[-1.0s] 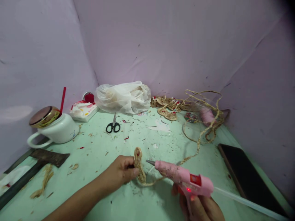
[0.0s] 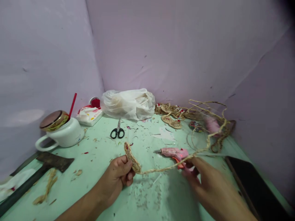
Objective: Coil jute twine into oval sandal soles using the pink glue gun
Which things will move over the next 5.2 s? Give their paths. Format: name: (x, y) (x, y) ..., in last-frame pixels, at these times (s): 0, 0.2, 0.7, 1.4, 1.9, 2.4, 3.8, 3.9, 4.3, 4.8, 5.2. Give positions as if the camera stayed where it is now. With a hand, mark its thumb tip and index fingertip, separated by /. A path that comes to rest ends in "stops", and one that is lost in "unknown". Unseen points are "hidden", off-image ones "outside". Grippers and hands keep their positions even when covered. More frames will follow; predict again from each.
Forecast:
braided jute twine coil: (132, 159) (135, 160) (141, 172) (144, 187) (145, 191) (147, 183) (143, 185) stops
left hand: (137, 161)/(135, 166) (139, 162)/(137, 169) (147, 177)/(140, 182) (147, 194)/(140, 199) (148, 198)/(141, 204) (146, 190)/(147, 176) (138, 193)/(140, 185) (138, 193)/(140, 186) (137, 193)/(139, 186) (137, 189)/(141, 185) (138, 193)/(140, 188)
right hand: (179, 171)/(180, 168) (160, 185)/(160, 169) (158, 183)/(160, 189) (154, 189)/(154, 183) (151, 187)/(151, 162) (151, 185)/(154, 164) (155, 194)/(154, 197) (155, 196)/(155, 203) (156, 191)/(154, 197) (153, 189)/(154, 195) (153, 188)/(150, 190)

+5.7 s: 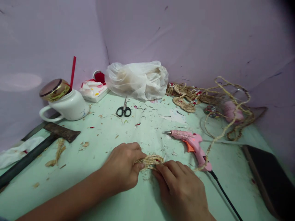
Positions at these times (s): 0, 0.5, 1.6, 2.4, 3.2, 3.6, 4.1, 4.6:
left hand: (142, 164)/(147, 164) (141, 163)/(142, 171) (142, 161)/(142, 170) (149, 166)/(145, 169) (149, 165)/(145, 169) (149, 165)/(146, 169) (138, 172)/(144, 165) (142, 173)/(143, 171)
right hand: (160, 167)/(157, 172) (156, 165)/(160, 175) (158, 166)/(160, 178) (158, 165)/(159, 169) (159, 166)/(160, 169) (159, 165)/(159, 168) (161, 167)/(160, 167) (161, 167)/(158, 164)

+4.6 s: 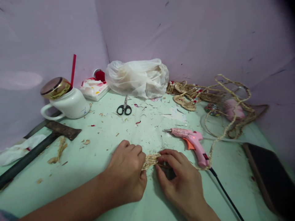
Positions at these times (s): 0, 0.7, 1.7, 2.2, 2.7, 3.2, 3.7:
braided jute twine coil: (149, 161) (152, 159) (142, 141) (150, 156) (148, 152) (147, 148) (144, 144)
left hand: (142, 170)/(143, 168) (147, 171)/(149, 162) (137, 147)/(140, 139) (142, 162)/(148, 156) (141, 157)/(146, 153) (140, 154)/(145, 149) (139, 150)/(143, 147)
right hand: (161, 164)/(158, 161) (160, 164)/(158, 161) (216, 143)/(215, 142) (178, 165)/(175, 171) (177, 178)/(169, 180) (169, 172)/(166, 166) (205, 164)/(214, 171)

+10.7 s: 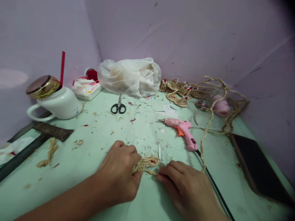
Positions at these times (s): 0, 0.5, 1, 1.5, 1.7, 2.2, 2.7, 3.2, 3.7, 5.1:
braided jute twine coil: (146, 164) (147, 166) (146, 165) (145, 165) (146, 165) (148, 166) (149, 169) (147, 169) (143, 169) (153, 168)
left hand: (139, 170)/(140, 168) (139, 172)/(141, 173) (137, 171)/(141, 171) (137, 168)/(141, 168) (137, 168)/(144, 168) (140, 168)/(146, 167) (142, 172)/(146, 171) (143, 175)/(144, 176) (143, 187)/(142, 176) (145, 172)/(146, 176)
right hand: (160, 174)/(160, 179) (164, 172)/(164, 176) (163, 167)/(163, 172) (170, 164)/(166, 169) (170, 163)/(165, 166) (172, 163)/(164, 162) (164, 177)/(159, 166) (155, 175)/(153, 171) (156, 174)/(157, 171) (162, 174)/(156, 175)

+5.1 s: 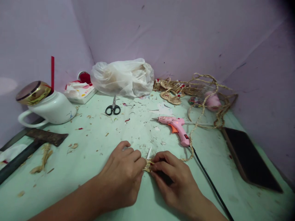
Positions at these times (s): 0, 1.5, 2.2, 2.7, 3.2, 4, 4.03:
braided jute twine coil: (147, 166) (150, 165) (142, 163) (145, 161) (145, 160) (148, 164) (149, 164)
left hand: (139, 170)/(141, 174) (143, 169)/(144, 173) (141, 171)/(143, 155) (136, 163)/(143, 160) (142, 158)/(141, 152) (146, 154)/(140, 175) (149, 157)/(141, 177)
right hand: (156, 171)/(150, 172) (158, 168)/(160, 168) (160, 166)/(158, 169) (169, 157)/(170, 164) (168, 155)/(168, 162) (151, 166)/(149, 158) (151, 167)/(148, 160)

